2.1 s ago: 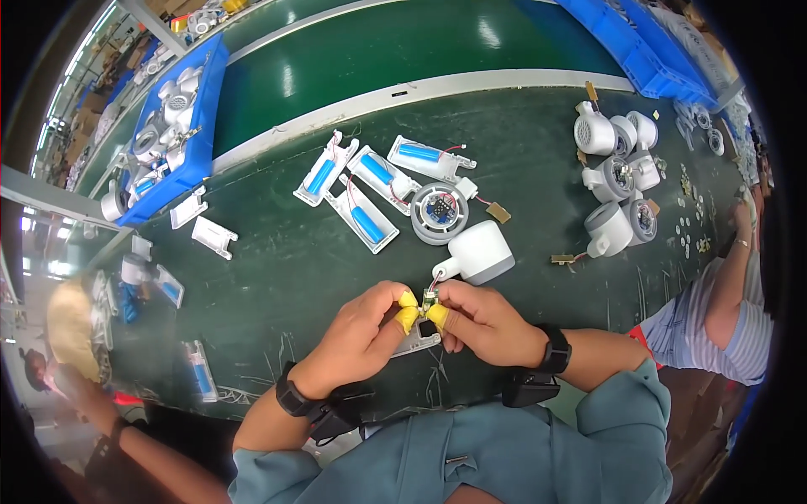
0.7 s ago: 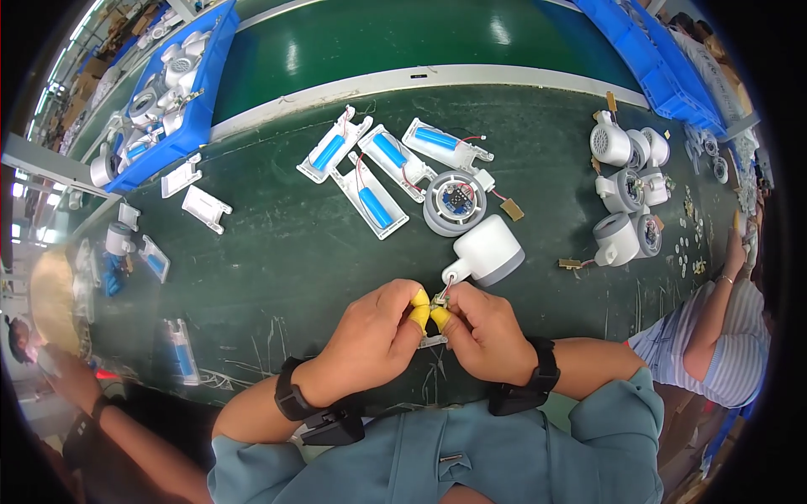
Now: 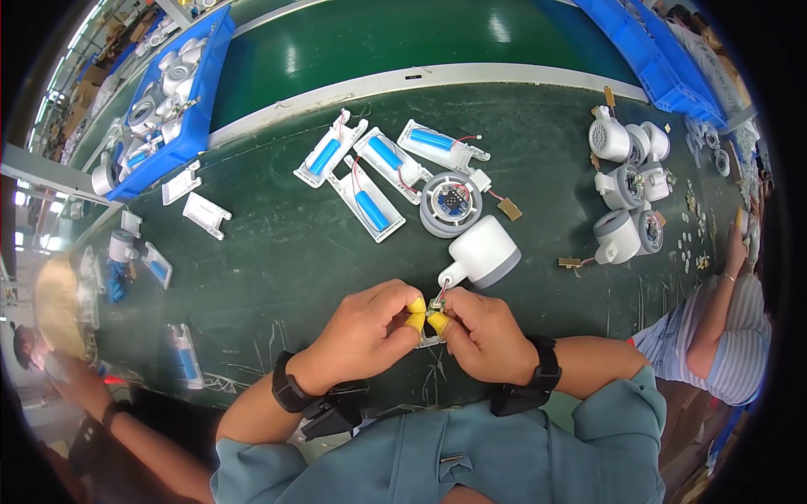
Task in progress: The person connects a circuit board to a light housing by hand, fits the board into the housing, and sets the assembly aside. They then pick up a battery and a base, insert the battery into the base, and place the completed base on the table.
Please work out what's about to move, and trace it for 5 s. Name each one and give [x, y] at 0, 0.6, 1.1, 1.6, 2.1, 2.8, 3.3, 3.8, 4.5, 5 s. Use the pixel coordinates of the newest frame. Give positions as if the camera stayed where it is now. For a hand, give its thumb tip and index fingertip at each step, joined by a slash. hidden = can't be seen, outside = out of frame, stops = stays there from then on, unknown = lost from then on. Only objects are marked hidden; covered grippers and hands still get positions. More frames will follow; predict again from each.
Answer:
white round housing with wired circuit board: [483, 252] [472, 260] [469, 260] [388, 283] [200, 289] stops
white round housing with wired circuit board: [450, 203] [450, 203] [450, 203] [450, 203] [450, 203] [438, 200] [429, 209] [421, 221] stops
white base with blue battery: [427, 341] [408, 349] [405, 350] [324, 338] [171, 313] stops
white base with blue battery: [367, 204] [367, 204] [367, 204] [367, 204] [367, 204] [372, 274] [375, 321] hidden hidden hidden
left hand: [408, 326]/[419, 305] [395, 328]/[408, 310] [392, 329]/[405, 313] [309, 323]/[310, 310] [363, 257]/[367, 212] [360, 270]/[369, 247] [374, 303]/[390, 291] [392, 327]/[415, 308] [397, 330]/[410, 309] [402, 332]/[416, 307]
right hand: [446, 325]/[442, 313] [442, 328]/[422, 324] [438, 328]/[421, 329] [419, 354]/[414, 346] [478, 252]/[489, 224] [489, 235]/[495, 214] [481, 257]/[459, 254] [451, 305]/[442, 312] [452, 320]/[453, 325] [452, 320]/[453, 325]

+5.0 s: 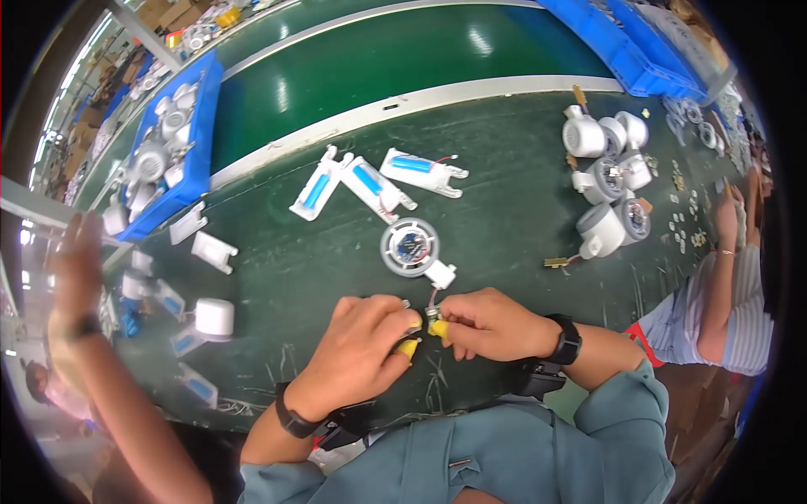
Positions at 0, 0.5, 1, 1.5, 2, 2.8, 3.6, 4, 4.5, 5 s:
white round housing with wired circuit board: [410, 247] [414, 247] [413, 248] [412, 247] [412, 250] [415, 255] [412, 268] [408, 269] [341, 309] [202, 370]
white base with blue battery: hidden [413, 303] [403, 304] [406, 304] hidden hidden [384, 355] [336, 360] [285, 362] [205, 395]
left hand: [403, 345]/[413, 321] [409, 334]/[416, 319] [416, 338]/[418, 329] [414, 343]/[419, 323] [415, 345]/[416, 326] [417, 345]/[420, 325] [401, 356]/[409, 339] [402, 359]/[408, 341] [283, 334]/[280, 316] [371, 234]/[384, 203]
right hand: [449, 330]/[451, 335] [450, 328]/[449, 333] [447, 333]/[446, 340] [448, 333]/[450, 342] [448, 335]/[447, 339] [451, 331]/[438, 330] [436, 346]/[422, 352] [434, 349]/[425, 354] [440, 354]/[425, 357] [433, 352]/[419, 354]

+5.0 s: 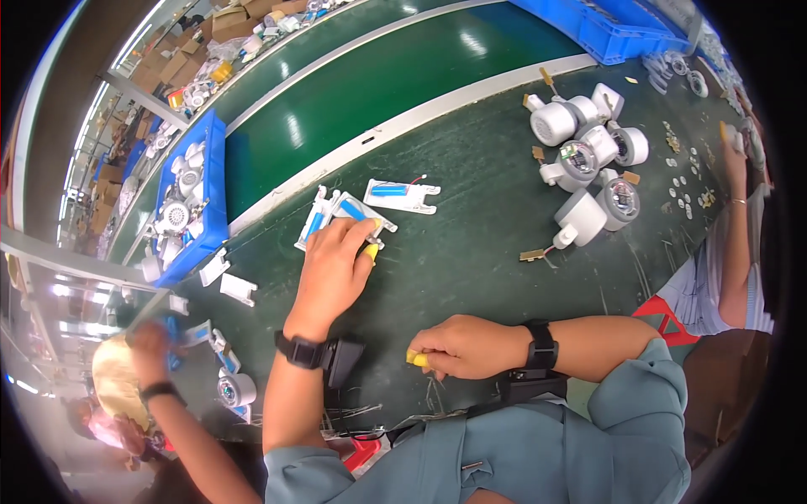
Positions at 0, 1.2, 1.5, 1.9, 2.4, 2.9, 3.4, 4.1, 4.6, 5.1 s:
white round housing with wired circuit board: [580, 217] [522, 222] [508, 240] [385, 244] [381, 244] [381, 249] [382, 254] [385, 265] [386, 268] [389, 274]
white base with blue battery: [359, 214] [385, 324] [371, 318] [389, 314] [394, 310] [405, 336] [406, 338] [406, 347] [342, 333] [332, 325]
left hand: [363, 259]/[369, 229] [380, 326]/[382, 310] [375, 324]/[376, 308] [391, 329]/[391, 314] [398, 334]/[399, 318] [398, 337]/[397, 318] [395, 335]/[396, 321] [394, 345]/[396, 330] [396, 347]/[401, 330] [385, 352]/[392, 340]
right hand: [429, 357]/[418, 360] [542, 267]/[525, 253] [513, 285]/[487, 272] [435, 309]/[417, 287] [423, 316]/[415, 317] [428, 320]/[418, 321] [427, 326]/[417, 326] [431, 335]/[419, 330] [430, 336]/[420, 331] [422, 343]/[411, 352]

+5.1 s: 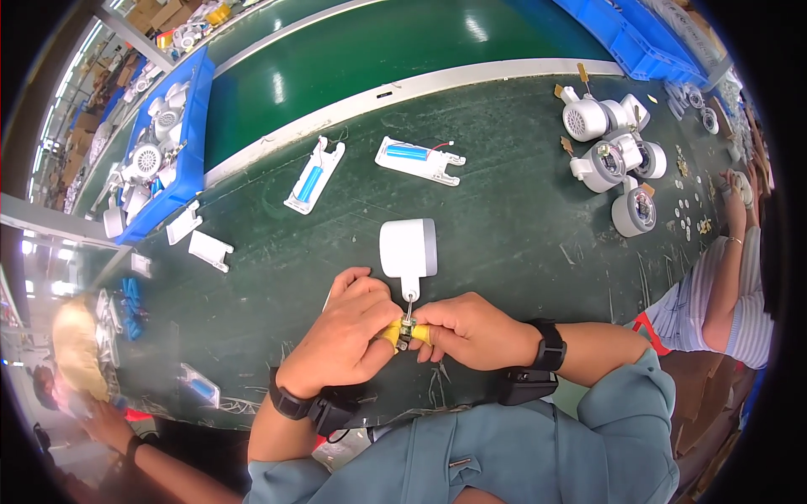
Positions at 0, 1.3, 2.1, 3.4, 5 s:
white round housing with wired circuit board: [409, 248] hidden [205, 377] hidden hidden
white round housing with wired circuit board: [601, 165] [601, 165] [601, 165] [601, 165] [473, 191]
white round housing with wired circuit board: [627, 151] [627, 151] [627, 151] [496, 152] [493, 154]
white base with blue battery: [313, 178] [313, 178] [370, 283] [390, 319] [399, 323]
left hand: [386, 337]/[396, 324] [287, 198]/[282, 171] [353, 280]/[359, 267] [378, 303]/[387, 288] [382, 307]/[384, 293]
right hand: [427, 329]/[413, 337] [420, 343]/[409, 341] [535, 180]/[540, 165] [534, 176]/[525, 143] [460, 259]/[447, 266]

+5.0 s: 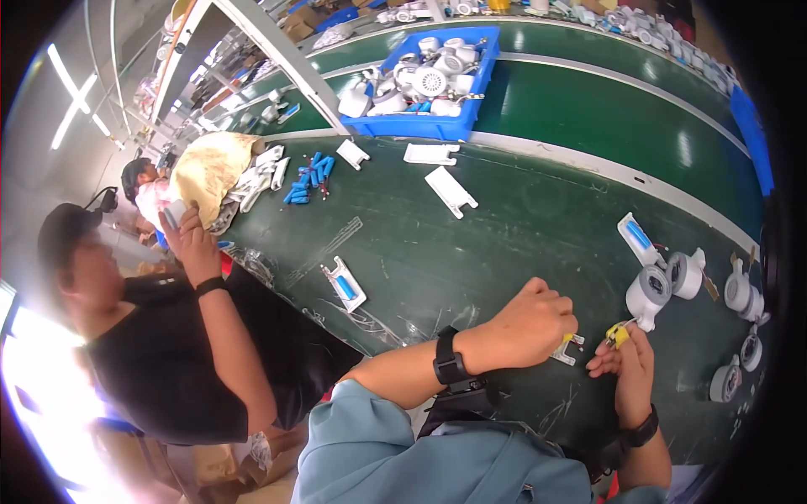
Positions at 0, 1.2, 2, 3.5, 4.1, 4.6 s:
white round housing with wired circuit board: [649, 291] [635, 293] [631, 299] [625, 301] [619, 305] [612, 305]
white base with blue battery: [564, 349] [578, 340] [578, 339] [575, 345] [552, 297] [556, 303]
left hand: [556, 330]/[566, 321] [559, 339]/[580, 323] [560, 347]/[577, 335] [560, 356]/[579, 346] [552, 353]/[569, 345] [552, 361]/[569, 354]
right hand: [624, 332]/[610, 332] [587, 353]/[579, 340] [588, 357]/[578, 364] [582, 371]/[577, 375] [578, 366]/[562, 365] [574, 373]/[561, 377]

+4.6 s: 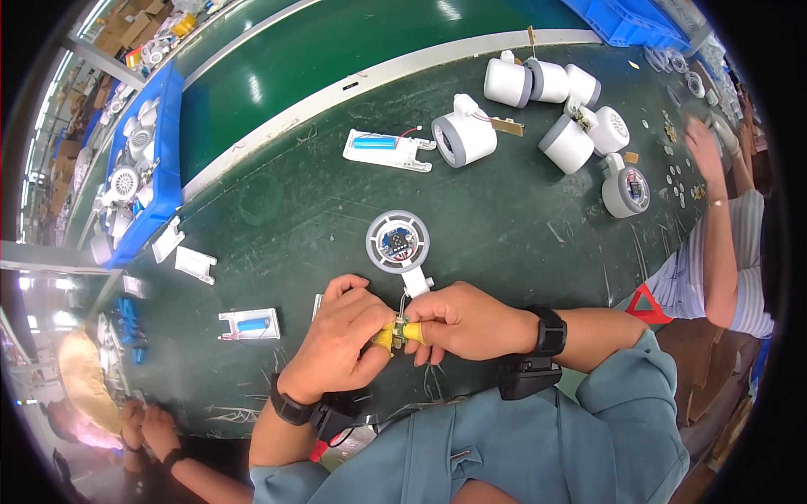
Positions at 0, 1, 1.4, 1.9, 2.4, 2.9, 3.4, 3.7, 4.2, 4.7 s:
white round housing with wired circuit board: [397, 241] [188, 351] [134, 344] [134, 344] [134, 344] [134, 344] [134, 344] hidden hidden hidden
white round housing with wired circuit board: [464, 136] [464, 136] [464, 136] [464, 136] [467, 137] [422, 224] [427, 223] [427, 224] [425, 227] [423, 237]
white base with blue battery: [319, 306] [184, 375] [144, 394] [144, 394] [144, 394] hidden hidden hidden hidden hidden
white base with blue battery: [385, 149] [385, 149] [385, 149] [409, 161] [373, 296] [372, 311] [361, 303] [366, 304] [357, 291] [355, 292]
left hand: [382, 340]/[390, 324] [150, 349]/[143, 336] [257, 282]/[247, 250] [396, 166]/[406, 140] [367, 294]/[376, 273] [374, 309]/[379, 288] [368, 319]/[370, 299] [386, 333]/[389, 310] [379, 319]/[383, 295] [384, 326]/[387, 303]
right hand: [418, 329]/[410, 341] [411, 338]/[399, 340] [410, 333]/[398, 334] [439, 235]/[426, 253] [492, 142]/[466, 161] [412, 302]/[403, 302] [417, 300]/[406, 304] [420, 299]/[409, 304] [421, 308]/[411, 311] [422, 314]/[410, 311]

